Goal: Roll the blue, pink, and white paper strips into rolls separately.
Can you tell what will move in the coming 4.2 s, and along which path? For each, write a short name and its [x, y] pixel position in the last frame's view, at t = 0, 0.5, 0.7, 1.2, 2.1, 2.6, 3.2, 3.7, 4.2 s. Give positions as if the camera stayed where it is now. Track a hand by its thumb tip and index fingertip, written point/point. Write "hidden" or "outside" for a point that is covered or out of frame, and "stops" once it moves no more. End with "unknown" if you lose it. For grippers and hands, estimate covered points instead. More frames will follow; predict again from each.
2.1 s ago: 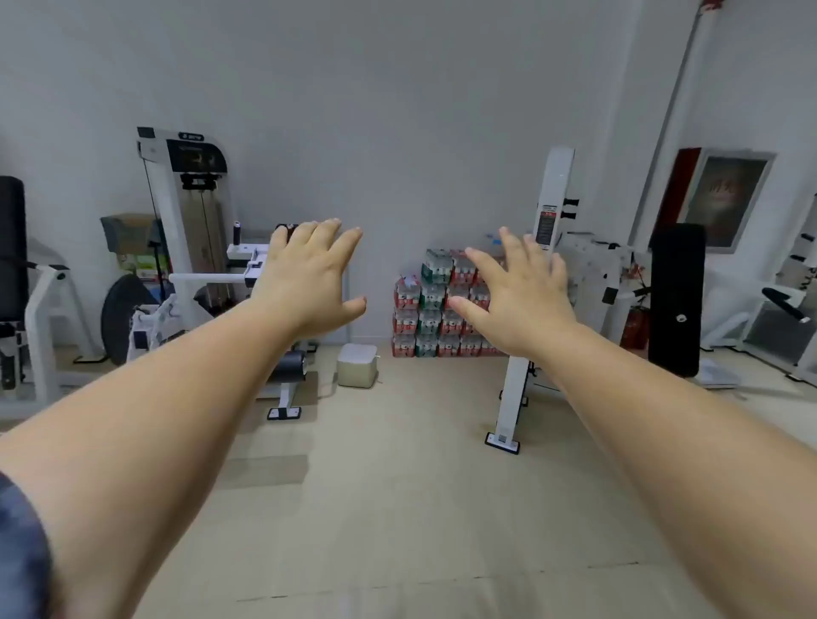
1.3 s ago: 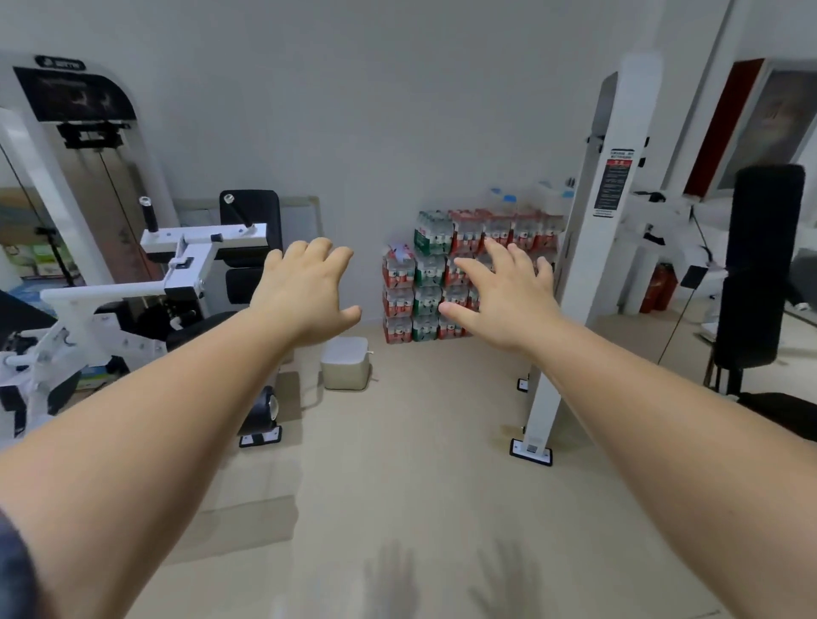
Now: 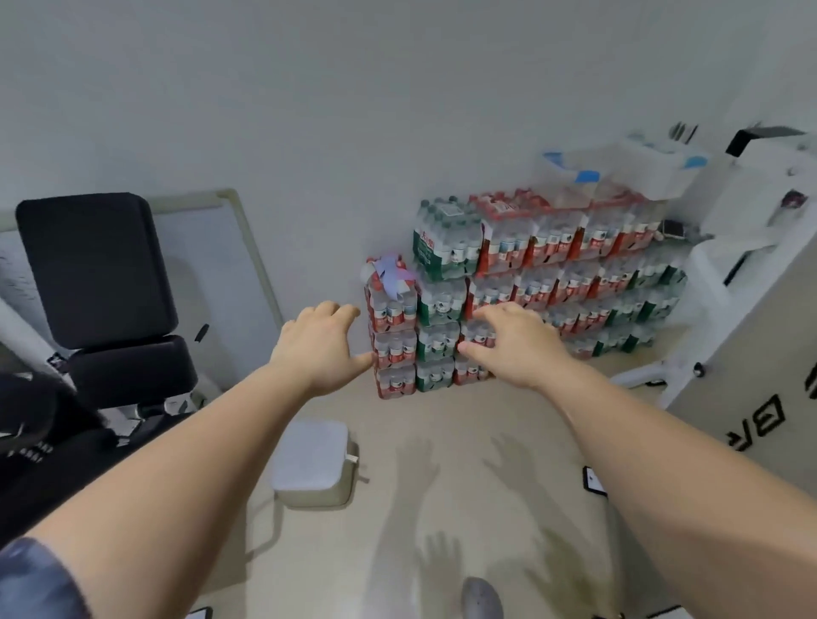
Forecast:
blue paper strip: [391, 277] [391, 277] [391, 277] [391, 277] [389, 279] [389, 284] [388, 268] [393, 258] [405, 239]
left hand: [377, 349]/[356, 308] [404, 281]/[388, 271] [394, 262]/[383, 256] [386, 245]/[377, 243] [381, 257]/[379, 263] [380, 260]/[379, 264] [379, 243]/[381, 242] [388, 235]/[385, 235] [392, 218]/[392, 222]
right hand: [458, 341]/[476, 310] [450, 273]/[458, 266] [436, 263]/[443, 259] [405, 241]/[411, 246] [389, 261]/[386, 263] [389, 266]/[385, 263] [394, 251]/[388, 252] [392, 238]/[387, 239] [406, 221]/[403, 218]

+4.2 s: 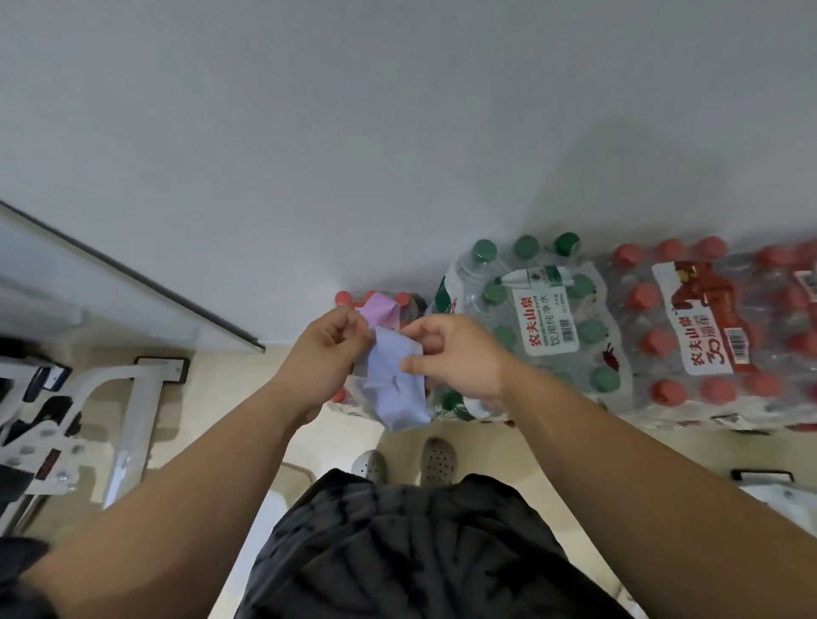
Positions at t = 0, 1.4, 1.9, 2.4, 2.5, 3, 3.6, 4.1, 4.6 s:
blue paper strip: [396, 379] [539, 343] [539, 356] [542, 311] stops
pink paper strip: [380, 313] [380, 313] [380, 313] [379, 352] [385, 355] [391, 363] [404, 328] [598, 337] [696, 344]
left hand: [369, 333]/[365, 345] [553, 355]/[521, 308] [494, 365]/[478, 328] [337, 337]/[330, 328] [342, 333]/[341, 326] [357, 351]/[364, 338] [379, 321]/[393, 310] [595, 340]/[598, 345] [738, 388]/[721, 364]
right hand: [403, 366]/[398, 346] [550, 243]/[558, 248] [520, 263]/[519, 254] [373, 318]/[368, 327] [385, 318]/[388, 327] [386, 309]/[387, 315] [398, 294]/[395, 299] [708, 252]/[706, 259] [726, 252]/[742, 257]

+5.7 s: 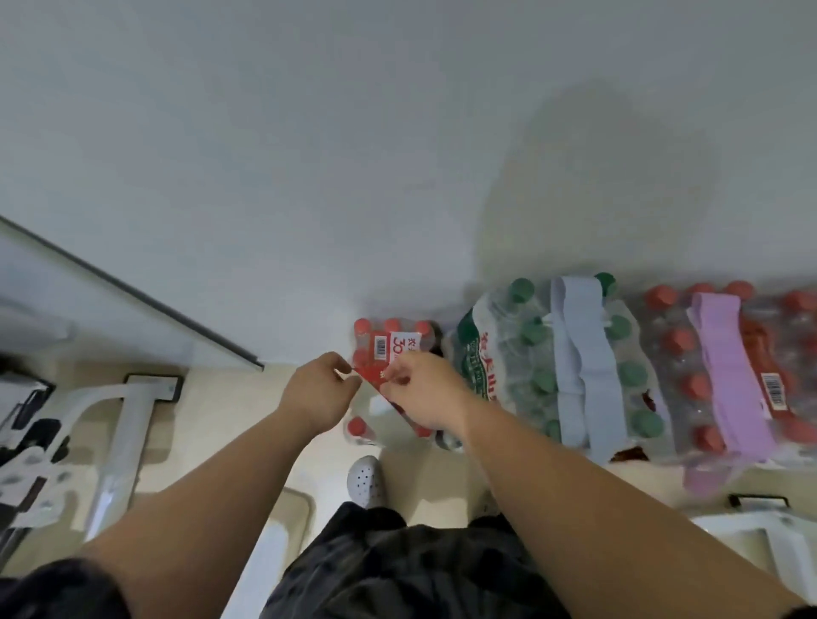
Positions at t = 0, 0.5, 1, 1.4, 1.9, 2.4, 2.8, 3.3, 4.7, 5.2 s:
white paper strip: [383, 419] [362, 407] [360, 393] [409, 388] [536, 499] outside outside outside outside outside
left hand: [357, 375]/[351, 374] [344, 383]/[333, 383] [362, 379]/[368, 366] [396, 380]/[393, 351] [533, 441]/[547, 417] outside outside outside outside outside
right hand: [381, 384]/[378, 378] [362, 393]/[366, 390] [368, 362]/[358, 369] [420, 368]/[422, 355] [567, 456]/[574, 461] outside outside outside outside outside

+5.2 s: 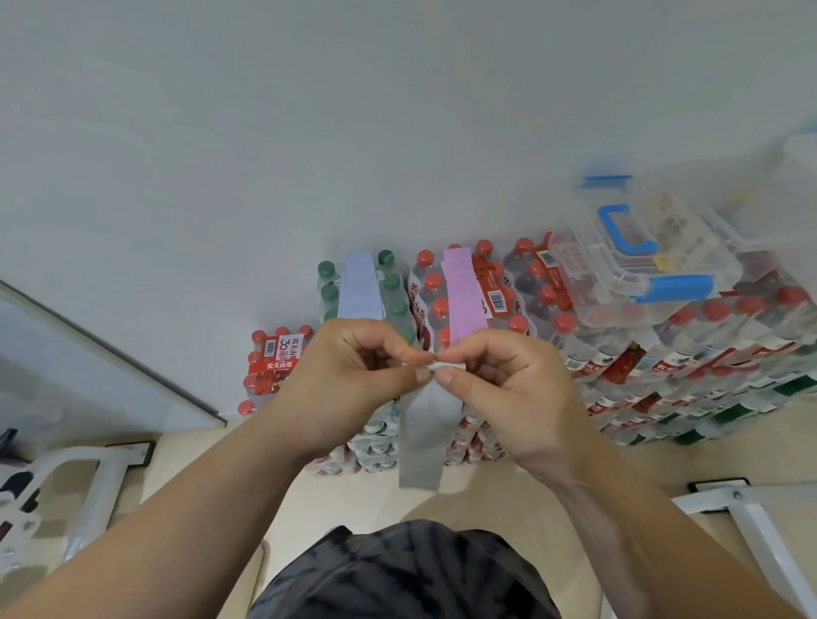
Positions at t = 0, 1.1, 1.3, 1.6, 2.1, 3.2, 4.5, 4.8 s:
white paper strip: [428, 419] [436, 423] [444, 399] [448, 415] [453, 397] [460, 414] [446, 390] [459, 410]
left hand: [432, 368]/[432, 363] [446, 367]/[431, 366] [440, 373]/[448, 356] [429, 364]/[441, 359] [445, 360]/[448, 356] [439, 364]/[449, 360] [438, 358]/[451, 340] [447, 357]/[455, 339]
right hand: [439, 370]/[436, 362] [445, 366]/[448, 357] [447, 366]/[446, 349] [445, 358]/[441, 337] [458, 353]/[452, 332] [458, 366]/[463, 350] [457, 359]/[460, 344] [460, 356]/[467, 346]

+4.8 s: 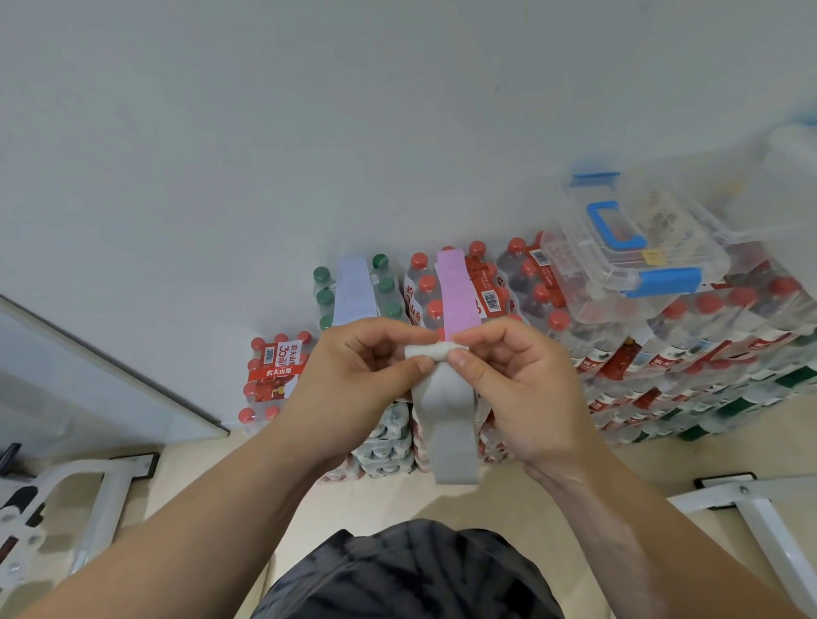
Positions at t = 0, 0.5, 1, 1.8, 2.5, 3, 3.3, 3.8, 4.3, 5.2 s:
white paper strip: [447, 406] [435, 400] [445, 396] [459, 395] [449, 371] [441, 359] [454, 377] [458, 371] [447, 361] [398, 296]
left hand: [434, 355]/[441, 336] [433, 364]/[440, 352] [444, 373]/[441, 348] [446, 371]/[454, 347] [417, 333]/[424, 325] [421, 325]/[425, 313] [412, 324]/[421, 317] [423, 351]/[434, 336] [415, 333]/[417, 308] [401, 302]/[392, 257]
right hand: [447, 354]/[453, 343] [449, 355]/[446, 344] [462, 355]/[463, 341] [474, 361]/[475, 344] [457, 365]/[468, 350] [450, 345]/[462, 346] [460, 337]/[476, 351] [460, 340]/[455, 320] [449, 328]/[443, 310] [406, 275]/[400, 267]

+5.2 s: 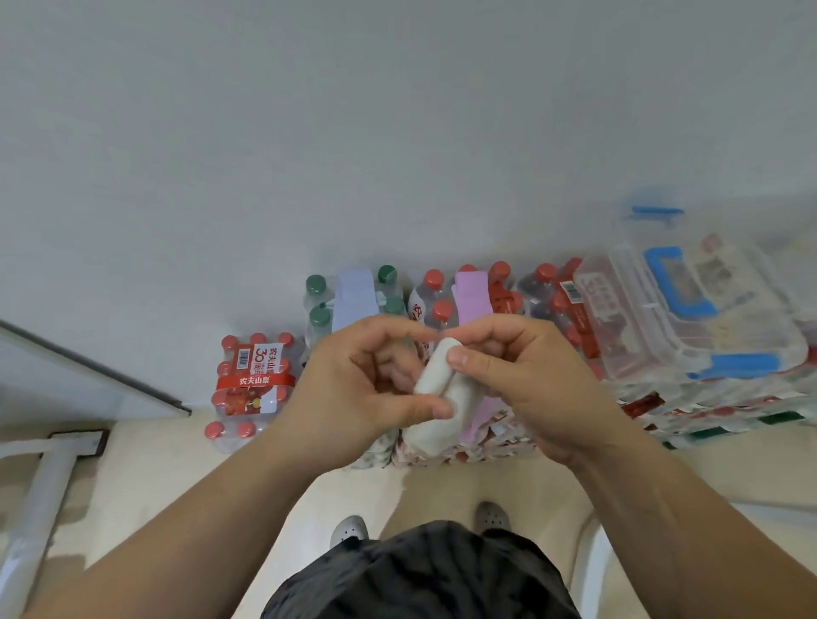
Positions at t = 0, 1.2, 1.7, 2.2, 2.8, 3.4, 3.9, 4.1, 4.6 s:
white paper strip: [443, 392] [545, 399] [526, 410] [541, 405] [537, 371] [552, 394] [538, 380] [535, 371] [528, 370]
left hand: [452, 409]/[441, 340] [530, 380]/[520, 347] [506, 379]/[506, 356] [522, 365]/[517, 338] [522, 349]/[518, 327] [528, 364]/[519, 321] [515, 349]/[515, 319] [522, 349]/[519, 317] [507, 350]/[519, 315]
right hand: [451, 357]/[445, 345] [548, 370]/[544, 346] [535, 359]/[522, 341] [563, 346]/[534, 324] [543, 338]/[541, 317] [552, 338]/[544, 328] [545, 329]/[535, 317] stops

